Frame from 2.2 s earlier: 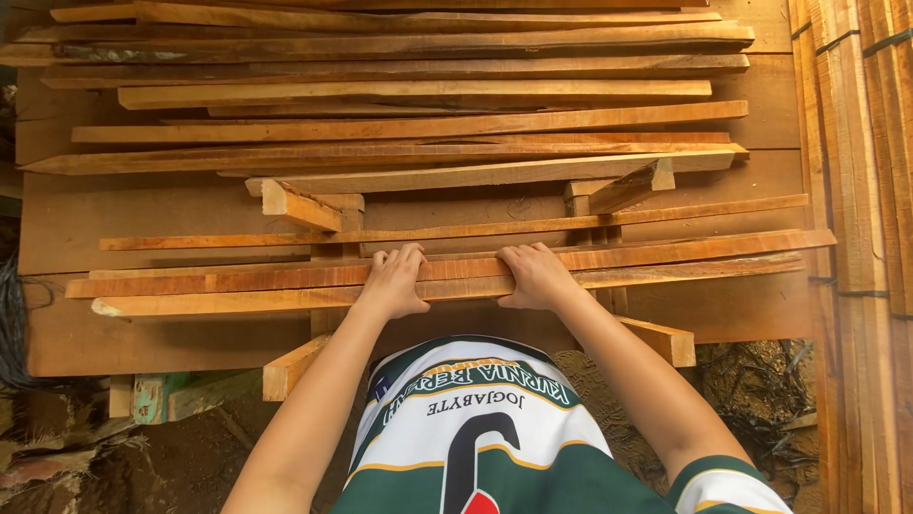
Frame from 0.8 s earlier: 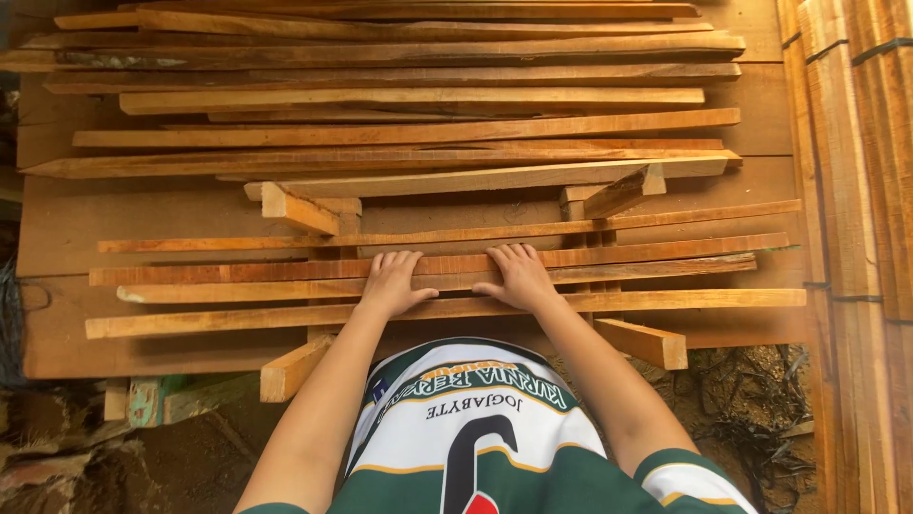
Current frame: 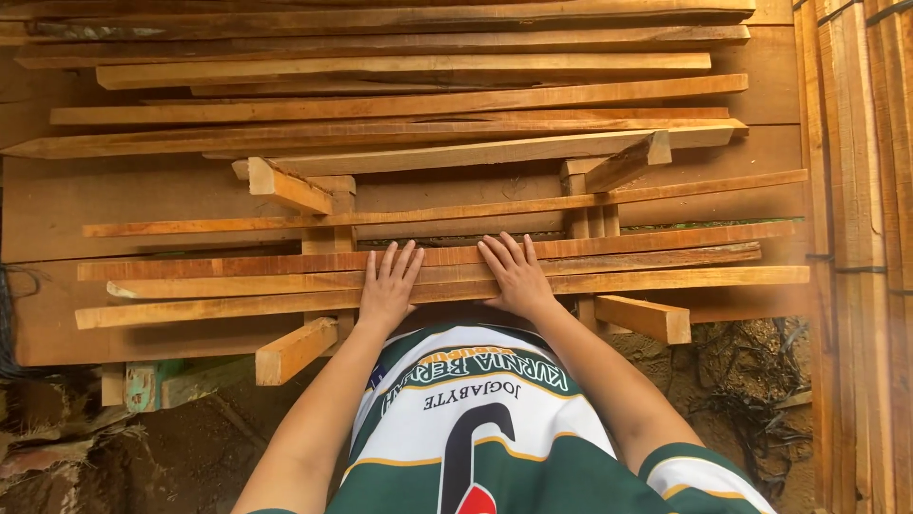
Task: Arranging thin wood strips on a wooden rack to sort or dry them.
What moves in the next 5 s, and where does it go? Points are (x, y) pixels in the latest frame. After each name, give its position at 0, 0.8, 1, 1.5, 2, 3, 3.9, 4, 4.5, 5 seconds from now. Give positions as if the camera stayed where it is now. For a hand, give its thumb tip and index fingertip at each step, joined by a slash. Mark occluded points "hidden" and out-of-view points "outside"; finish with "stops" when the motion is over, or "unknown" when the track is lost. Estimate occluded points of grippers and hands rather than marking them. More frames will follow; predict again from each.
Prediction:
reddish-brown wood strip: (442, 257) (443, 243) (443, 243) (443, 243) (443, 243) (448, 246) (450, 276) (451, 273) stops
wood strip with dark bark edge: (442, 273) (443, 262) (443, 262) (443, 262) (439, 262) (434, 270) (435, 236) (438, 233) (443, 223) (443, 223)
left hand: (408, 308)/(420, 251) (413, 300)/(433, 277) (421, 310)/(425, 285) (421, 305)/(422, 285) (422, 286)/(412, 258) (417, 285)/(415, 263) (441, 264)/(425, 233) (448, 299)/(430, 253) (433, 303)/(423, 261) (436, 308)/(424, 261)
right hand: (488, 305)/(479, 244) (497, 298)/(495, 277) (495, 302)/(496, 281) (497, 300)/(497, 278) (488, 277)/(490, 251) (494, 280)/(502, 255) (487, 249)/(486, 225) (485, 260)/(485, 248) (479, 265)/(499, 269) (474, 270)/(483, 254)

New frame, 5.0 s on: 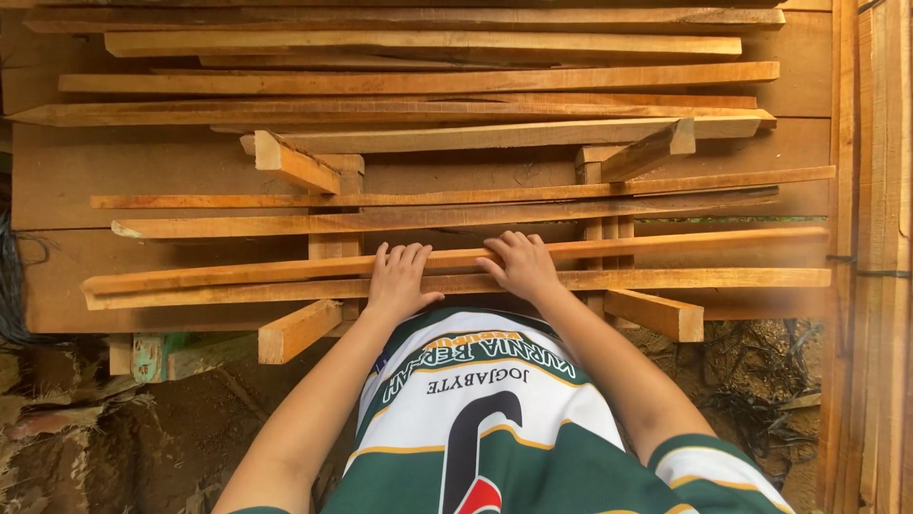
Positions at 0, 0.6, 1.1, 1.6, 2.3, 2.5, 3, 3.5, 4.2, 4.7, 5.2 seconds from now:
wood strip with dark bark edge: (449, 216) (449, 216) (449, 216) (449, 216) (450, 240) (447, 241) (454, 244) (455, 244) (460, 240) (465, 238) (480, 238)
left hand: (438, 298)/(427, 248) (442, 295)/(423, 247) (436, 299)/(425, 246) (431, 296)/(419, 252) (451, 282)/(424, 229) (451, 290)/(421, 231) (449, 295)/(427, 228) (445, 298)/(427, 234) (443, 299)/(431, 232) (429, 295)/(429, 224) (424, 296)/(429, 233)
right hand: (479, 262)/(489, 244) (470, 265)/(495, 257) (467, 269)/(495, 261) (480, 263)/(491, 239) (490, 259)/(505, 228) (484, 248)/(507, 234) (480, 252)/(503, 230) (474, 252)/(501, 242) (467, 246)/(500, 247) (482, 244)/(517, 243) (485, 245)/(520, 243)

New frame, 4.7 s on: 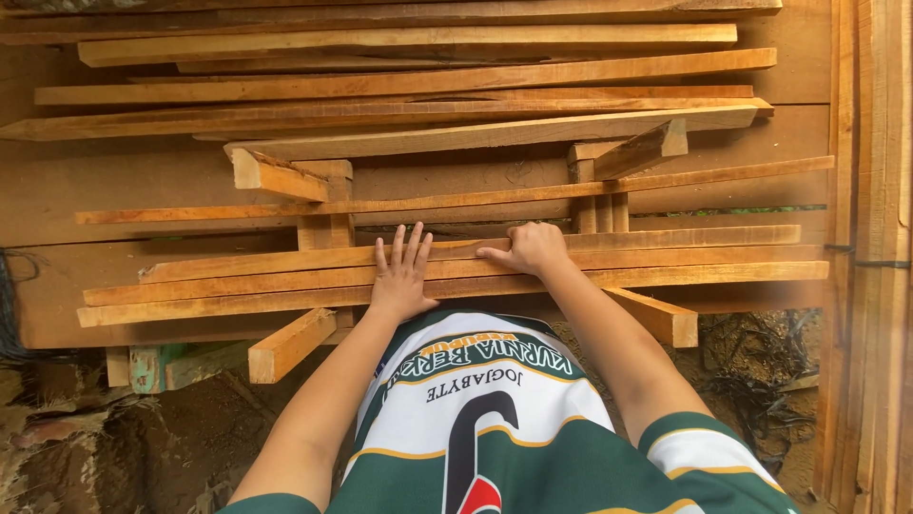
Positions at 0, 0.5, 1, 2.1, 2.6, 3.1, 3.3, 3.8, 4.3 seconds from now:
wood strip with dark bark edge: (464, 250) (479, 249) (476, 251) (471, 247) (467, 248) (470, 248) (474, 249) (487, 250) (480, 248)
left hand: (430, 303)/(428, 234) (425, 304)/(428, 243) (412, 280)/(432, 254) (393, 284)/(409, 249) (394, 284)/(408, 249) (391, 287)/(406, 248) (393, 289)/(407, 249) (413, 308)/(408, 249) (424, 302)/(428, 235)
right hand: (481, 254)/(516, 250) (484, 254)/(519, 250) (481, 254)/(516, 247) (473, 252)/(508, 247) (466, 253)/(502, 247) (466, 253)/(502, 248) (468, 253)/(504, 248) (499, 265)/(524, 234) (507, 299)/(505, 233)

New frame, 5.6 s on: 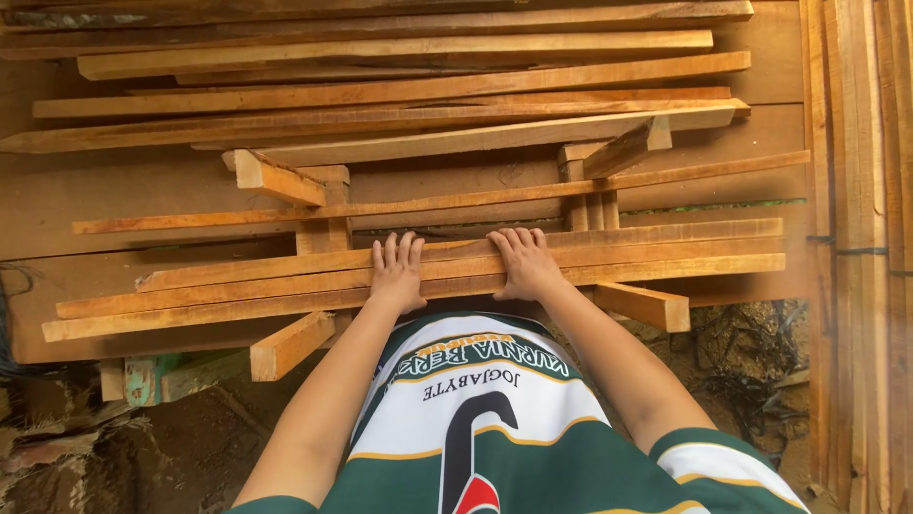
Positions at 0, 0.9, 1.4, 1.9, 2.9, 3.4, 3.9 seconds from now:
long pointed wood strip: (368, 123) (386, 91) (408, 15) (431, 203) (440, 281) (444, 297) (446, 300)
left hand: (420, 304)/(417, 241) (367, 141)/(365, 117) (356, 67)/(350, 44) (367, 222)/(373, 190) (417, 290)/(414, 266) (414, 309)/(415, 284) (428, 313)/(418, 291)
right hand: (496, 299)/(493, 234) (469, 131)/(481, 103) (492, 60)/(510, 31) (500, 217)/(528, 201) (511, 282)/(511, 260) (511, 300)/(512, 276) (497, 307)/(507, 283)

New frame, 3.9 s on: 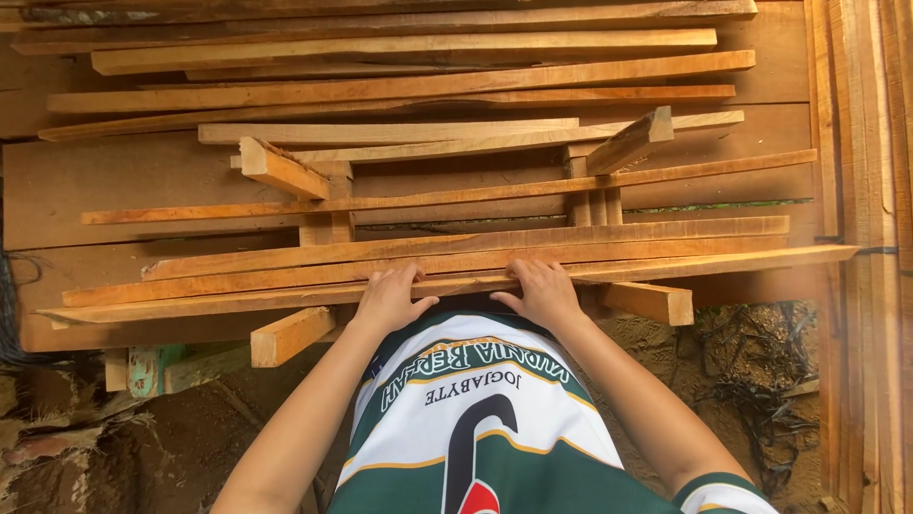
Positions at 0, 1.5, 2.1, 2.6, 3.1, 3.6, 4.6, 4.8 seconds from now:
long pointed wood strip: (449, 284) (444, 274) (441, 276) (427, 273) (443, 297) stops
thick pale yellow wood strip: (405, 47) (405, 47) (405, 47) (405, 47) (405, 47) (405, 47) (403, 31) (407, 8)
left hand: (429, 300)/(420, 279) (441, 283)/(444, 260) (443, 285)/(446, 262) (464, 279)/(445, 257) (422, 128)/(410, 105) (392, 88)/(378, 101) (392, 53)/(381, 28) (395, 36)/(376, 3)
right hand: (499, 296)/(509, 272) (432, 221)/(476, 225) (428, 234)/(477, 226) (441, 234)/(475, 222) (451, 116)/(467, 86) (451, 85)/(465, 74) (481, 58)/(479, 22) (504, 34)/outside

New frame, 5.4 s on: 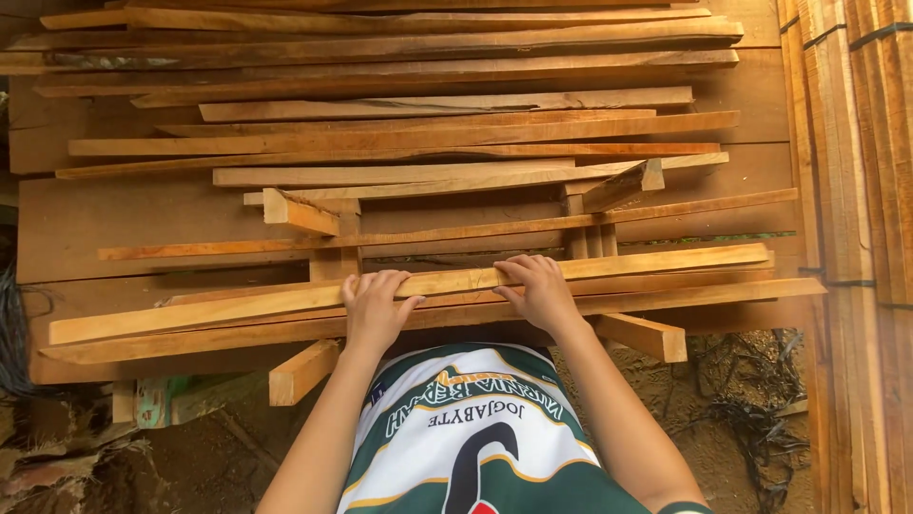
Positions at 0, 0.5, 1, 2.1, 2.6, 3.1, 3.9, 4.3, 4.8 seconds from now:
thick pale yellow wood strip: (422, 284) (438, 297) (447, 288) (449, 297) (447, 300) (447, 301) (446, 295) (444, 289) (453, 297)
left hand: (417, 298)/(407, 275) (421, 311)/(411, 291) (434, 303)/(430, 280) (442, 309)/(433, 290) (440, 322)/(432, 292) (439, 321)/(427, 295) (438, 328)/(428, 287) (435, 324)/(425, 284) (437, 325)/(425, 296)
right hand: (498, 291)/(497, 266) (476, 305)/(485, 281) (481, 273)/(482, 271) (480, 299)/(485, 279) (477, 306)/(486, 287) (476, 318)/(484, 294) (469, 305)/(476, 287) (467, 300)/(475, 281) (472, 312)/(480, 295)

